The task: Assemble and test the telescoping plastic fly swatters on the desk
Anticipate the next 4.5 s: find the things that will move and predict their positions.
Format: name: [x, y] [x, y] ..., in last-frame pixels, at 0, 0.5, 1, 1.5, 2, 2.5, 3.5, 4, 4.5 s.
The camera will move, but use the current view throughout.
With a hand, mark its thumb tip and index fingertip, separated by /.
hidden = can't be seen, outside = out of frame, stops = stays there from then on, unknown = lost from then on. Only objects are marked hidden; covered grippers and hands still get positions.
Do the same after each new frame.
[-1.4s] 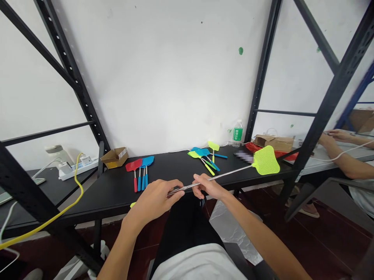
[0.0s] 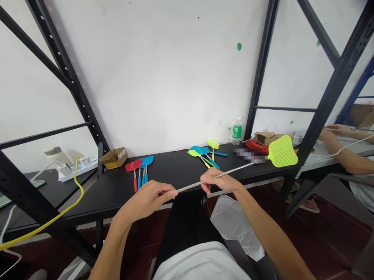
neon green telescoping fly swatter: [217, 177] [208, 172] [201, 170] [195, 164] [178, 165] [171, 166] [175, 164] [185, 176] [185, 177]
left hand: [178, 191]/[171, 204] [151, 191]/[136, 202] [139, 186]/[137, 189] [116, 176]/[116, 175] [88, 176]/[84, 174] [78, 180]/[73, 179] [75, 183]/[71, 186] unknown
right hand: [201, 178]/[208, 194] [218, 164]/[224, 178] [214, 161]/[217, 173] [217, 157]/[218, 165] [229, 147]/[228, 149] [242, 154]/[235, 146] [263, 146]/[264, 139] [261, 159]/[259, 154] [259, 161]/[257, 157]

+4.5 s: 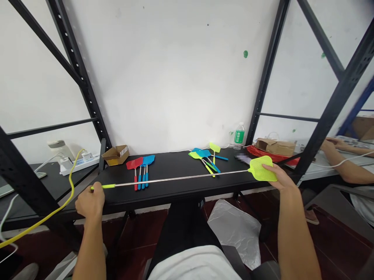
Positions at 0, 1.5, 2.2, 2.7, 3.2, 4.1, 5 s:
neon green telescoping fly swatter: [186, 177] [178, 174] [176, 174] [178, 176] [186, 174] [183, 175] [182, 172]
left hand: [99, 185]/[101, 192] [91, 188]/[92, 191] [90, 189]/[91, 190] [96, 187]/[96, 189] [102, 180]/[101, 189] [115, 187]/[117, 187] [114, 184]/[113, 185]
right hand: [260, 166]/[259, 162] [247, 160]/[246, 157] [244, 158]/[242, 156] [253, 153]/[242, 153] [282, 157]/[264, 149] [257, 157]/[253, 149] [253, 158]/[249, 149]

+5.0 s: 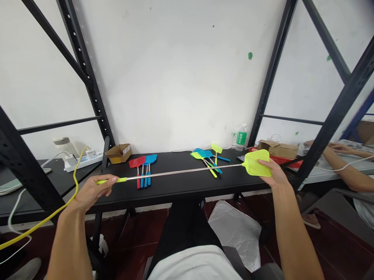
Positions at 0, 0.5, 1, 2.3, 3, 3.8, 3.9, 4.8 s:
neon green telescoping fly swatter: [186, 171] [185, 171] [185, 171] [185, 169] [187, 168] [186, 168] [185, 168] [196, 176]
left hand: [118, 181]/[117, 183] [117, 179]/[109, 190] [117, 179]/[107, 191] [133, 175]/[131, 182] [151, 173]/[147, 180] [150, 173]/[145, 181] [150, 173]/[147, 180] [167, 183]/[169, 186]
right hand: [257, 159]/[252, 151] [255, 160]/[251, 150] [254, 160]/[250, 150] [240, 160]/[237, 148] [225, 162]/[223, 150] [223, 163]/[221, 150] [223, 163]/[221, 150] [230, 169]/[222, 165]

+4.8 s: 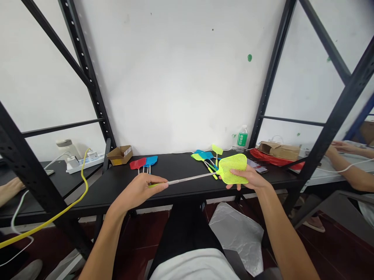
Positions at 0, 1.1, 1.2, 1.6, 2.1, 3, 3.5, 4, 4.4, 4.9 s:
neon green telescoping fly swatter: [196, 177] [187, 181] [187, 181] [190, 180] [196, 171] [199, 171] [204, 164] [208, 162] [214, 165] [208, 165]
left hand: [166, 185]/[168, 188] [177, 185]/[177, 185] [177, 185]/[177, 185] [178, 186]/[181, 183] [170, 178]/[170, 181] [171, 177]/[165, 187] [189, 180]/[184, 200] [176, 184]/[175, 182] [161, 188]/[156, 182] [165, 188]/[161, 187]
right hand: [230, 171]/[222, 167] [206, 178]/[198, 176] [206, 178]/[198, 175] [210, 176]/[202, 173] [219, 164]/[215, 163] [225, 161]/[219, 160] [209, 174]/[196, 169] [209, 167]/[207, 168] [212, 168]/[214, 172] [212, 171]/[212, 170]

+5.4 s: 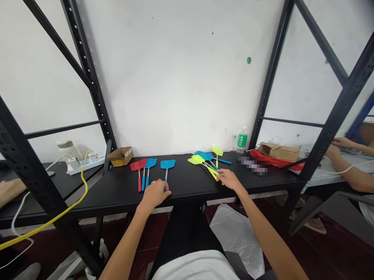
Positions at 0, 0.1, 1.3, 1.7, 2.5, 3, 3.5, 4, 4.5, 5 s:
blue telescoping fly swatter: [167, 173] [167, 174] [170, 167] [170, 168] [185, 158] [211, 170] [211, 171] [205, 185] [209, 187] [200, 179]
left hand: [169, 191]/[167, 192] [166, 191]/[167, 187] [162, 177]/[165, 173] [162, 177]/[165, 174] [167, 173]/[172, 166] [186, 182]/[190, 176] [186, 181]/[187, 177] [201, 191]/[194, 200] [202, 189]/[200, 206] [195, 186]/[192, 196]
right hand: [218, 176]/[215, 173] [219, 176]/[217, 175] [211, 179]/[214, 175] [215, 178]/[216, 175] [209, 171]/[208, 172] [219, 159]/[207, 167] [218, 159]/[219, 171] [204, 171]/[211, 185] [206, 172]/[215, 186] [212, 170]/[210, 176]

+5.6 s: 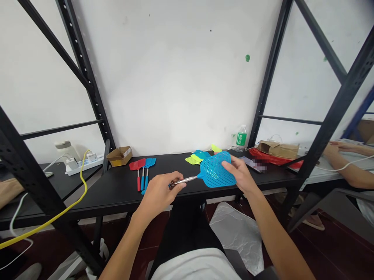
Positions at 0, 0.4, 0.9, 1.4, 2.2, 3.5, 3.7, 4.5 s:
blue telescoping fly swatter: [187, 180] [189, 183] [184, 172] [197, 180] [199, 181] [201, 178] stops
left hand: [184, 182]/[183, 183] [185, 184]/[183, 195] [181, 176]/[181, 177] [192, 184]/[192, 183] [195, 184]/[195, 195] [192, 184]/[192, 188] [191, 183]/[189, 184] [190, 181]/[190, 184]
right hand: [223, 162]/[215, 158] [221, 167]/[214, 168] [208, 166]/[203, 169] [201, 169]/[208, 182] [206, 168]/[213, 180] [210, 163]/[217, 172] [211, 162]/[218, 172] [215, 160]/[222, 171]

